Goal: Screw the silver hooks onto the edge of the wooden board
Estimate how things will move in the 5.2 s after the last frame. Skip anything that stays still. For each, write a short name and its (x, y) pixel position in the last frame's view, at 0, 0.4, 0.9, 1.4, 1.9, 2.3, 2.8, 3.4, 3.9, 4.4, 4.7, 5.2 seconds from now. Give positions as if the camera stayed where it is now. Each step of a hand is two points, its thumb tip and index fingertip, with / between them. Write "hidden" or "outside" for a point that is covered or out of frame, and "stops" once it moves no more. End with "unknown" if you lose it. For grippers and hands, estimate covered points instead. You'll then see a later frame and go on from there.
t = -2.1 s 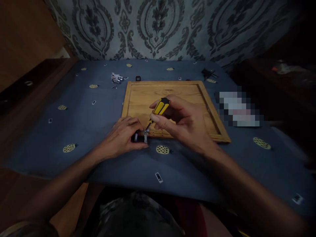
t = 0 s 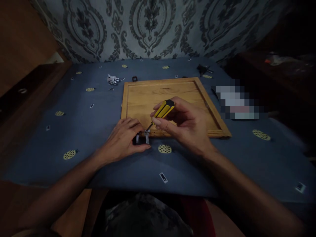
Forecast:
yellow and black screwdriver: (162, 112) (161, 112) (165, 112) (162, 114) (160, 114) (162, 115) (166, 112) (161, 120) (162, 118) (158, 114) (160, 114) (166, 112)
right hand: (147, 122)/(157, 117) (144, 122)/(160, 122) (148, 119)/(164, 119) (144, 121)/(162, 123) (148, 119)/(154, 119) (145, 121)/(162, 123) (149, 119)/(163, 122) (145, 128)/(157, 127) (147, 126)/(158, 127) (145, 125)/(149, 115) (143, 124)/(157, 121) (149, 119)/(166, 121)

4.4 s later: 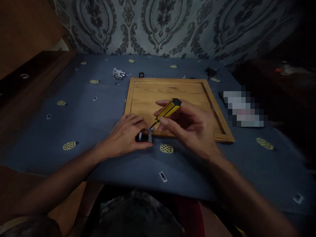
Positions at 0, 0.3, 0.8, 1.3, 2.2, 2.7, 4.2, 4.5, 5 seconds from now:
yellow and black screwdriver: (167, 111) (168, 112) (176, 110) (172, 110) (166, 111) (180, 107) (168, 111) (187, 107) (169, 111)
right hand: (153, 121)/(156, 112) (150, 120)/(164, 119) (157, 115)/(174, 119) (154, 116)/(169, 121) (150, 121)/(166, 120) (156, 117)/(175, 120) (149, 121)/(160, 124) (160, 114)/(163, 113) (152, 119)/(158, 122)

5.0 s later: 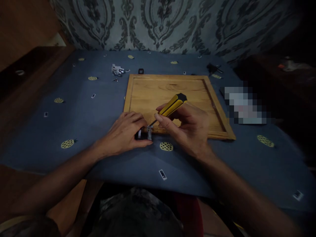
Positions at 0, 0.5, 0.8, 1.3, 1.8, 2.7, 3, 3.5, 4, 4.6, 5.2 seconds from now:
yellow and black screwdriver: (170, 107) (173, 109) (171, 109) (171, 109) (179, 106) (172, 109) (172, 109) (171, 109) (169, 110) (171, 111) (190, 103)
left hand: (151, 140)/(147, 129) (151, 141)/(146, 130) (151, 141)/(147, 130) (151, 141)/(146, 131) (150, 140)/(147, 131) (149, 149)/(146, 123) (149, 146)/(145, 125) (153, 144)/(146, 130) (151, 141)/(146, 130) stops
right hand: (151, 116)/(158, 119) (158, 115)/(154, 105) (151, 117)/(157, 114) (150, 116)/(159, 116) (156, 111)/(164, 111) (153, 114)/(162, 122) (154, 115)/(163, 122) (153, 115)/(163, 123) (153, 114)/(164, 123) (161, 113)/(171, 125) (168, 106)/(170, 108)

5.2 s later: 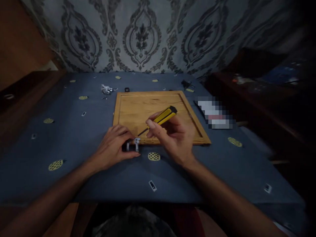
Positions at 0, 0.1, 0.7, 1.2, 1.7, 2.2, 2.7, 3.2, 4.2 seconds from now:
yellow and black screwdriver: (161, 118) (158, 119) (151, 121) (150, 127) (149, 123) (138, 123) (158, 117) (149, 122) (146, 124)
right hand: (146, 122)/(148, 122) (145, 122)/(147, 124) (137, 125)/(142, 127) (136, 132)/(141, 135) (133, 129)/(141, 128) (126, 133)/(142, 134) (139, 123)/(149, 126) (135, 127)/(148, 133) (136, 131)/(133, 128)

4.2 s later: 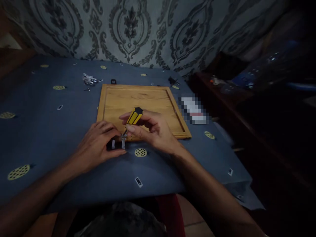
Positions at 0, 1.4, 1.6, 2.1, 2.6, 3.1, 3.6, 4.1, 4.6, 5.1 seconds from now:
yellow and black screwdriver: (133, 119) (139, 113) (137, 114) (127, 116) (131, 115) (141, 110) (136, 114) (131, 117) (134, 116) (131, 118)
right hand: (122, 127)/(119, 123) (122, 121)/(128, 120) (121, 121)/(126, 121) (115, 129)/(124, 129) (121, 120)/(134, 126) (127, 118)/(139, 124) (124, 120)/(135, 126) (122, 119)/(139, 130) (126, 120)/(123, 112) (117, 125)/(130, 123)

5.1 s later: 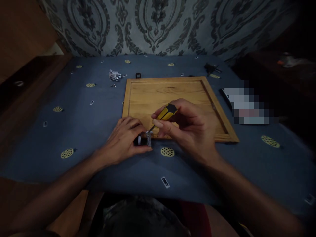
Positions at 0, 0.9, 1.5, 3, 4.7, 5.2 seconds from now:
yellow and black screwdriver: (164, 115) (169, 113) (165, 117) (166, 117) (168, 117) (168, 121)
right hand: (148, 123)/(161, 121) (151, 121)/(163, 120) (157, 122)/(152, 116) (154, 123)/(160, 121) (153, 124)/(165, 121) (153, 125)/(166, 129)

